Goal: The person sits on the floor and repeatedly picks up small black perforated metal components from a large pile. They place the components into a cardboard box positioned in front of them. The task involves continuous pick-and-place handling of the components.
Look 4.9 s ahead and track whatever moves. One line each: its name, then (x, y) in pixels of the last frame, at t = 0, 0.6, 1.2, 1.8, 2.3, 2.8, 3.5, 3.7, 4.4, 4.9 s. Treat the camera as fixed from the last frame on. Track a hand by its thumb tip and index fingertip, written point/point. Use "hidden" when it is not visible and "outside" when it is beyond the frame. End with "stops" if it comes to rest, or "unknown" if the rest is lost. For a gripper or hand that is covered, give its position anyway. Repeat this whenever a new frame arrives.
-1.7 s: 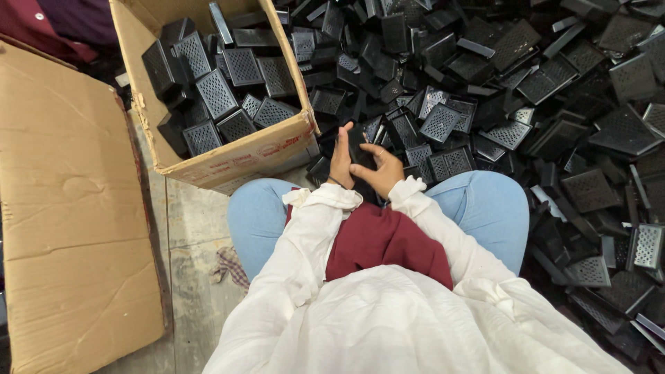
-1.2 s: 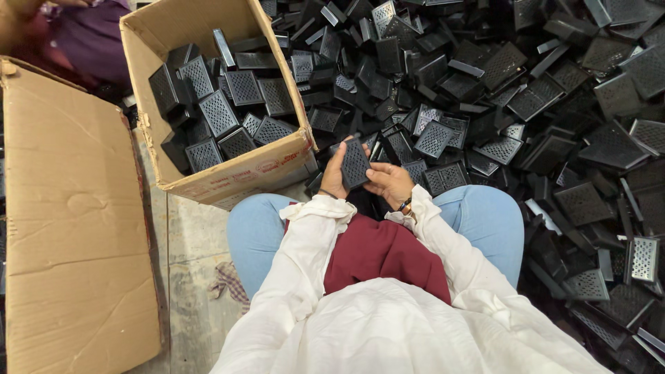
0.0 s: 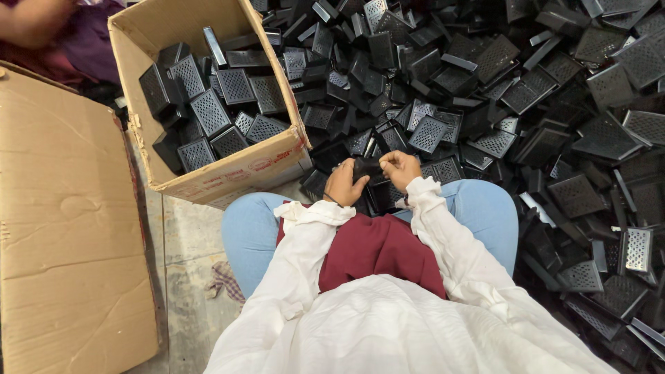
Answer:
black perforated case: (367, 169) (336, 141) (219, 93) hidden hidden hidden hidden hidden hidden hidden
black perforated case: hidden hidden hidden (429, 130) (331, 160) (345, 165) (344, 166) (343, 163) (376, 159) (193, 68)
left hand: (367, 178)/(357, 166) (345, 150)/(328, 143) (264, 126)/(244, 115) (395, 149)/(381, 150) (344, 176)/(325, 141) (328, 147)/(333, 133) (335, 143)/(331, 138) (329, 143)/(332, 137) (371, 176)/(370, 168) (275, 109)/(291, 101)
right hand: (379, 160)/(379, 158) (366, 167)/(368, 165) (414, 139)/(442, 138) (426, 139)/(447, 106) (347, 173)/(355, 161) (348, 178)/(354, 161) (356, 173)/(356, 159) (363, 168)/(358, 163) (386, 148)/(383, 143) (417, 156)/(418, 148)

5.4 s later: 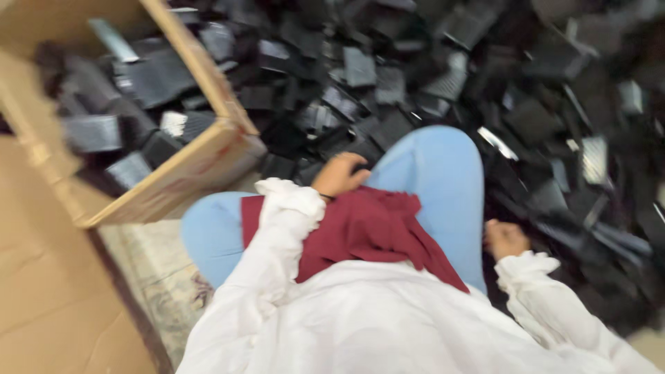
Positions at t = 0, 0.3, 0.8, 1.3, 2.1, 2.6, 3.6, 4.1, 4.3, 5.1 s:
black perforated case: hidden hidden hidden hidden hidden (316, 110) (306, 143) (306, 138) (307, 137) (309, 127)
left hand: (365, 174)/(362, 161) (348, 172)/(343, 163) (341, 162)/(338, 159) (338, 158)/(336, 156) (341, 122)/(341, 113) (319, 116)/(305, 103) (269, 122)/(299, 110) (274, 124)/(301, 113) (274, 124)/(302, 112) (299, 125)/(310, 124)
right hand: (483, 220)/(489, 217) (448, 228)/(454, 224) (462, 177)/(473, 167) (408, 74)/(416, 57) (379, 112)/(385, 90) (388, 123)/(394, 98) (315, 143)/(321, 126) (312, 157)/(313, 134) (312, 155)/(313, 133) (334, 133)/(331, 126)

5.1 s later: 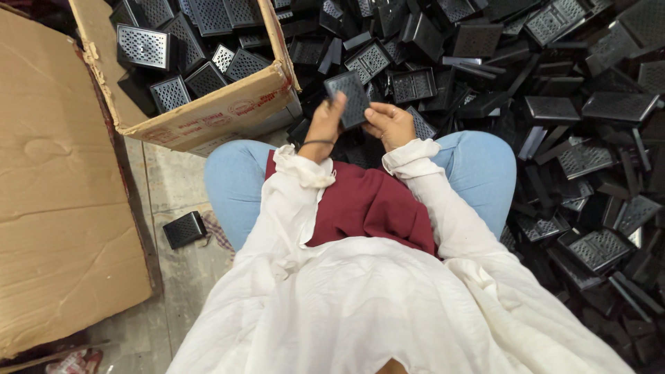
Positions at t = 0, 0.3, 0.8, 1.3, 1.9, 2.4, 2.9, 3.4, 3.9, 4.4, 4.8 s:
black perforated case: (348, 100) (328, 45) hidden hidden hidden hidden hidden hidden hidden hidden hidden
black rectangular case shell: (185, 230) (185, 230) (185, 230) (160, 201) (349, 84) (321, 119) (334, 120) (342, 133) (339, 115) (342, 114) (334, 115)
black perforated lid: hidden hidden hidden hidden hidden hidden (399, 65) (365, 106) (344, 114) (346, 117) (336, 115)
left hand: (339, 96)/(350, 97) (333, 80)/(323, 80) (181, 178)/(134, 177) (179, 189)/(142, 189) (343, 109)/(324, 97) (313, 93)/(315, 90) (326, 89)/(329, 85) (346, 95)/(354, 99) (316, 80)/(341, 88) (349, 98)/(342, 86) (330, 92)/(328, 75)
right hand: (371, 112)/(370, 105) (378, 100)/(376, 92) (368, 120)/(370, 109) (365, 118)/(370, 106) (355, 90)/(363, 73) (431, 82)/(439, 66) (395, 79)/(422, 71) (373, 103)/(380, 88) (341, 129)/(350, 111) (339, 135)/(345, 111) (357, 120)/(352, 112)

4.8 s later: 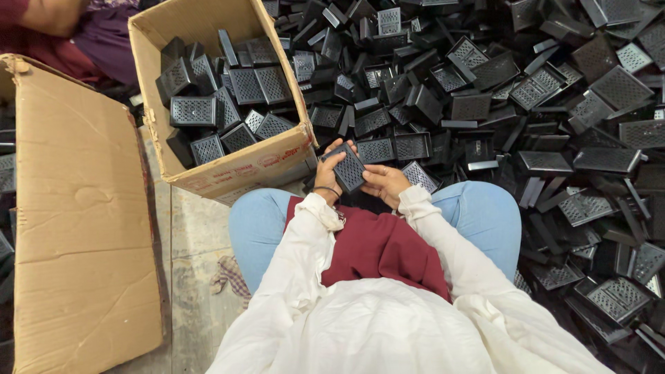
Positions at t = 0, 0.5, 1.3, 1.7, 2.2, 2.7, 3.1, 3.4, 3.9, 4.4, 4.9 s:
black rectangular case shell: (346, 168) (291, 81) (214, 97) stops
black perforated lid: (348, 168) (292, 82) hidden hidden hidden hidden hidden hidden hidden hidden hidden
black perforated case: hidden hidden (333, 167) (331, 165) (349, 165) (338, 171) (344, 166) (348, 164) (351, 166) (352, 157) hidden
left hand: (344, 148)/(342, 134) (291, 89)/(302, 98) (343, 179)/(326, 162) (341, 172)/(334, 161) (339, 140)/(341, 136) (325, 139)/(332, 138) (323, 139)/(356, 140) (316, 139)/(348, 137) (328, 141)/(350, 137) (341, 142)/(353, 140) (295, 93)/(305, 93)
right hand: (367, 172)/(363, 166) (402, 156)/(401, 151) (375, 155)/(376, 152) (368, 159)/(365, 138) (363, 156)/(355, 158) (360, 173)/(365, 157) (353, 175)/(371, 161) (349, 184)/(360, 167) (347, 186)/(358, 169) (371, 166)/(371, 160) (367, 168)/(367, 158)

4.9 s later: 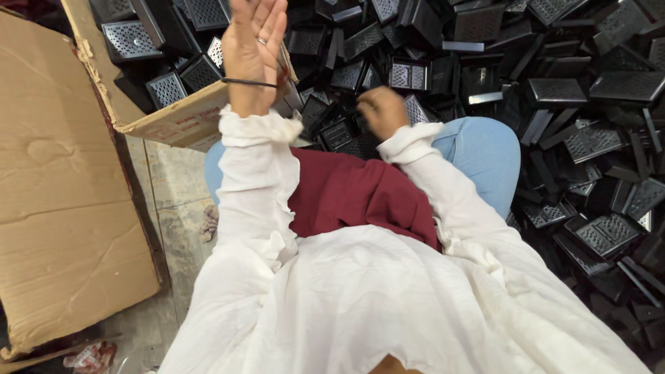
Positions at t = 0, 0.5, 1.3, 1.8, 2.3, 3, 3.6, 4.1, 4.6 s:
black rectangular case shell: hidden (346, 104) (326, 122) (320, 127) (317, 131) (317, 129) (320, 128) (315, 119) (326, 117)
black perforated lid: hidden hidden hidden hidden hidden hidden (404, 62) (366, 86) (360, 90)
left hand: (258, 11)/(272, 11) (338, 91)/(333, 81) (329, 90)/(329, 85) (333, 103)/(332, 98) (337, 118)/(335, 111) (341, 121)/(340, 116) (345, 123)/(344, 113) (352, 99)/(358, 97) (338, 77)/(358, 79)
right hand: (354, 104)/(355, 92) (355, 94)/(352, 89) (398, 75)/(405, 53) (503, 66)/(532, 61) (507, 26)/outside (449, 29)/(447, 8) (414, 84)/(421, 62) (366, 95)/(378, 75) (368, 121)/(369, 92)

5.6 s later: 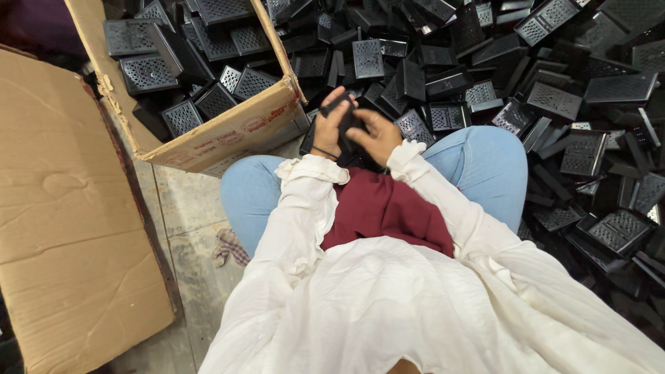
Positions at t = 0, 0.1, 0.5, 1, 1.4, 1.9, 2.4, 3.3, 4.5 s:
black rectangular case shell: (343, 116) (340, 119) (361, 101) (253, 31) (249, 65) stops
black perforated lid: (347, 116) (342, 119) (361, 101) (253, 31) (249, 65) stops
black perforated case: hidden hidden hidden hidden (421, 80) (310, 127) (316, 136) (338, 99) (340, 125)
left hand: (345, 101)/(344, 84) (334, 97)/(338, 81) (365, 123)/(364, 115) (283, 67)/(294, 68) (325, 115)/(328, 111) (303, 114)/(299, 84) (303, 104)/(314, 99) (344, 118)/(344, 114) (317, 106)/(337, 98)
right hand: (352, 135)/(355, 113) (358, 128)/(357, 113) (380, 115)/(381, 108) (391, 85)/(408, 71) (420, 71)/(430, 59) (342, 130)/(340, 121) (368, 123)/(367, 113) (349, 128)/(355, 116) (336, 146)/(343, 118)

